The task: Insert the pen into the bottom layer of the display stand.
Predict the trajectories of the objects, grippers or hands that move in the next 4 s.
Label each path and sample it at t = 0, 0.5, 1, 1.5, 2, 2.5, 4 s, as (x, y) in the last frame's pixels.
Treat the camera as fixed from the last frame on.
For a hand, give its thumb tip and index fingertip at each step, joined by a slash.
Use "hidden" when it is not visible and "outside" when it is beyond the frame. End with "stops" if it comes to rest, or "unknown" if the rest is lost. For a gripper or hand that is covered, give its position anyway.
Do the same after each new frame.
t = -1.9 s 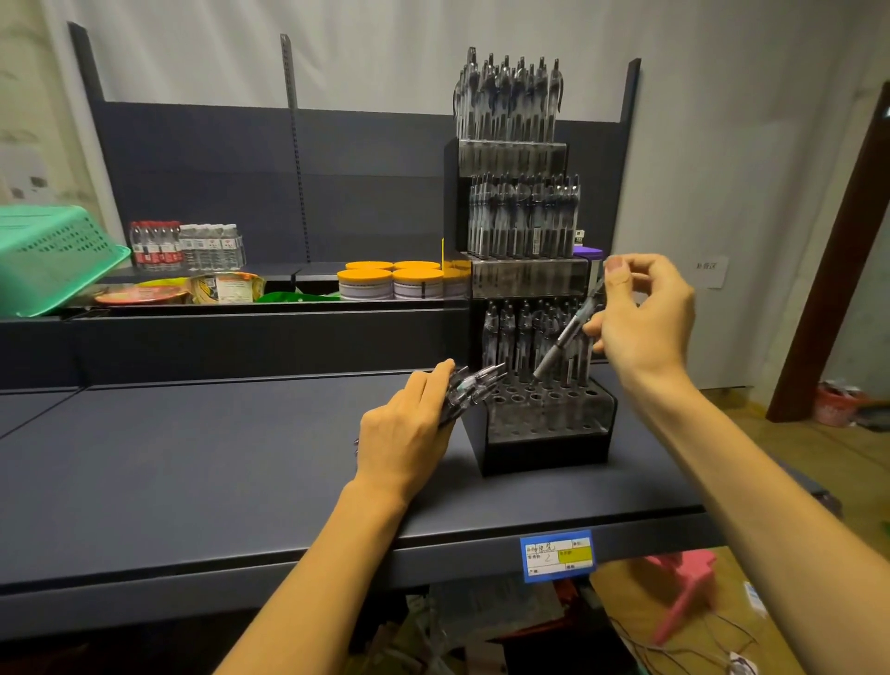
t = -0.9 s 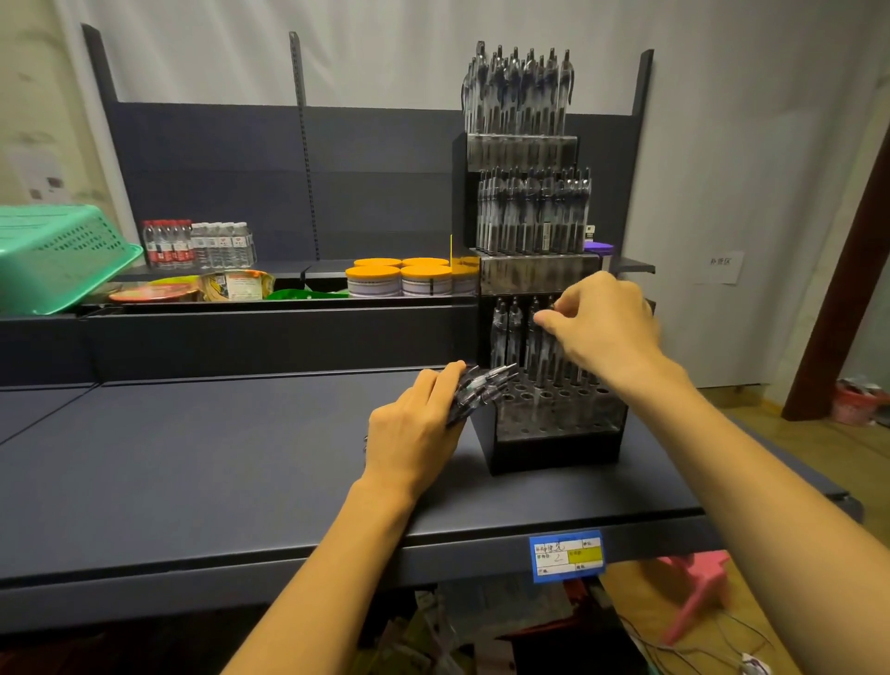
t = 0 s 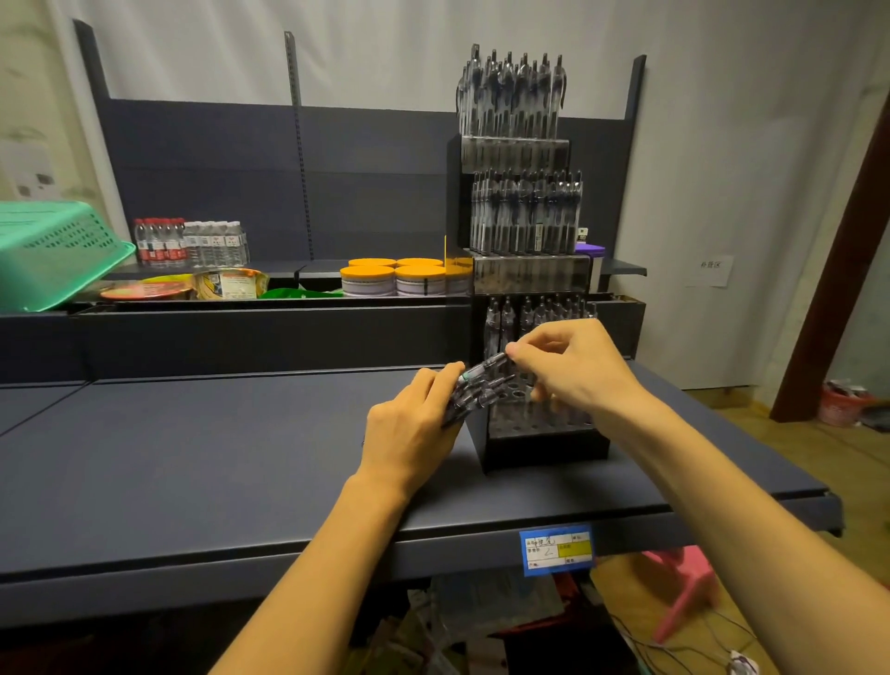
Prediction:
black gel pen: (481, 369) (558, 328) (524, 346) (517, 355) hidden hidden hidden
black gel pen: hidden hidden hidden hidden hidden (479, 388) (499, 345)
left hand: (462, 399)/(458, 362) (442, 398)/(445, 358) (433, 395)/(444, 355) (435, 395)/(445, 357) stops
right hand: (510, 342)/(508, 357) (614, 261)/(606, 269) (534, 291)/(530, 298) (517, 305)/(511, 314) (516, 330)/(521, 343) (499, 369)/(500, 381) (495, 288)/(499, 299)

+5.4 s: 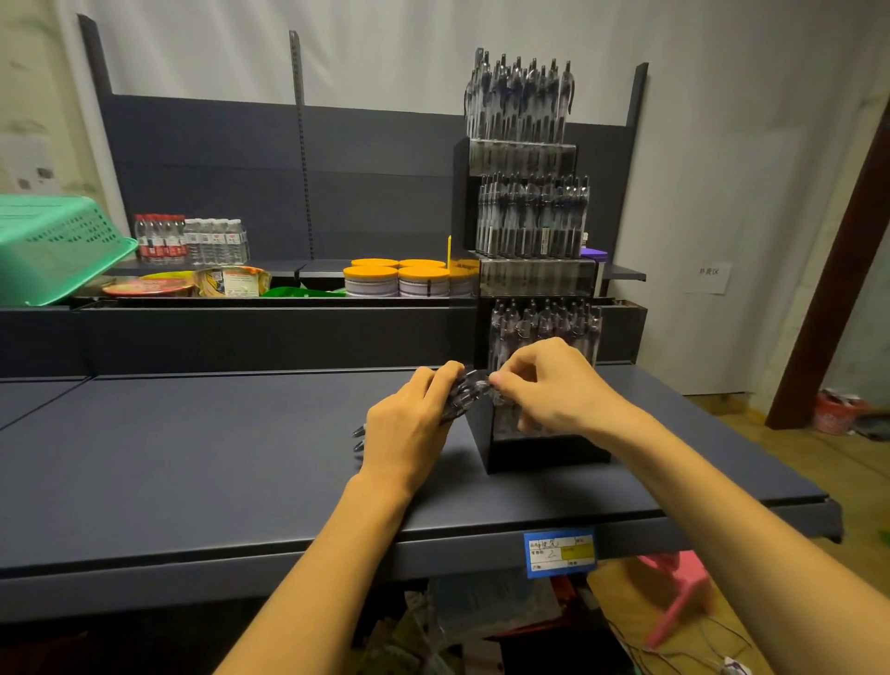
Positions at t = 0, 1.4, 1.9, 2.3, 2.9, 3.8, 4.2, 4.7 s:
black gel pen: hidden hidden hidden hidden hidden (562, 342) (531, 356) (524, 364)
left hand: (457, 400)/(454, 365) (458, 400)/(457, 378) (463, 403)/(455, 379) (459, 397)/(455, 379) (473, 407)/(466, 387) (454, 402)/(450, 398) stops
right hand: (490, 370)/(492, 390) (508, 311)/(496, 314) (514, 311)/(501, 317) (507, 323)/(520, 329) (494, 373)/(496, 391) (612, 262)/(607, 276) (541, 295)/(535, 301) (527, 312)/(523, 317)

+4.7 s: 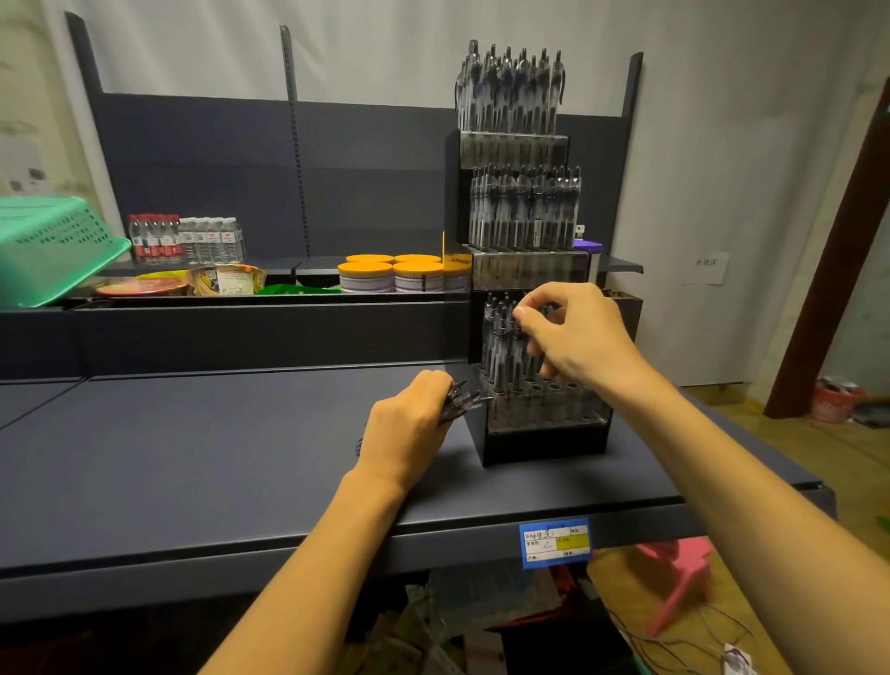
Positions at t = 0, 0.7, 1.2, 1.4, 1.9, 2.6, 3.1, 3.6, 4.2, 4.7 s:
black gel pen: hidden hidden (495, 376) (542, 342) (566, 340) (550, 347) hidden hidden hidden hidden
black gel pen: hidden hidden hidden hidden hidden hidden hidden (471, 398) (513, 373) (596, 336)
left hand: (447, 401)/(443, 397) (454, 402)/(447, 396) (469, 401)/(449, 397) (463, 403)/(446, 397) (461, 402)/(446, 396) (460, 397)/(446, 397) (460, 399)/(446, 398) stops
right hand: (519, 304)/(515, 310) (487, 389)/(491, 404) (547, 335)/(543, 348) (608, 286)/(606, 297) (607, 270)/(603, 278) (556, 288)/(545, 302) (535, 314)/(548, 311) (489, 395)/(478, 397) (560, 325)/(553, 342) (643, 264)/(636, 275)

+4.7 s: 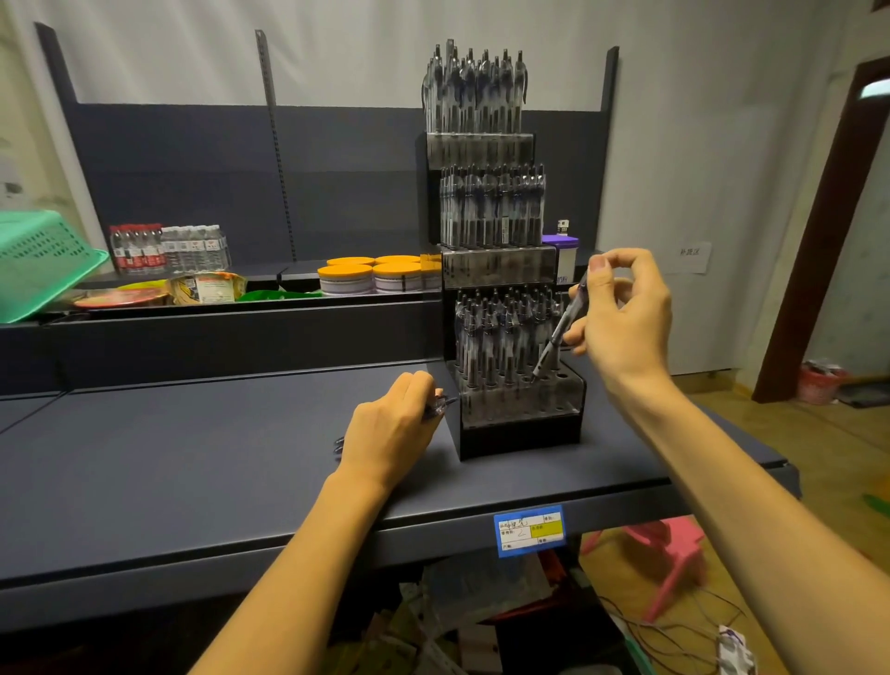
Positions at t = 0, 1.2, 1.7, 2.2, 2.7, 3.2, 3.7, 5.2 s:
black gel pen: (560, 328) (527, 351) hidden hidden hidden hidden hidden hidden
black gel pen: hidden hidden hidden (474, 373) (591, 330) (556, 339) (543, 351) hidden
black gel pen: hidden hidden hidden hidden (394, 420) (393, 421) (393, 423) (591, 346)
right hand: (601, 256)/(595, 267) (527, 306)/(539, 303) (447, 387)/(456, 401) (517, 331)/(514, 348) (646, 245)/(645, 265) (565, 273)/(565, 289) (540, 302)/(539, 310) (639, 268)/(636, 284)

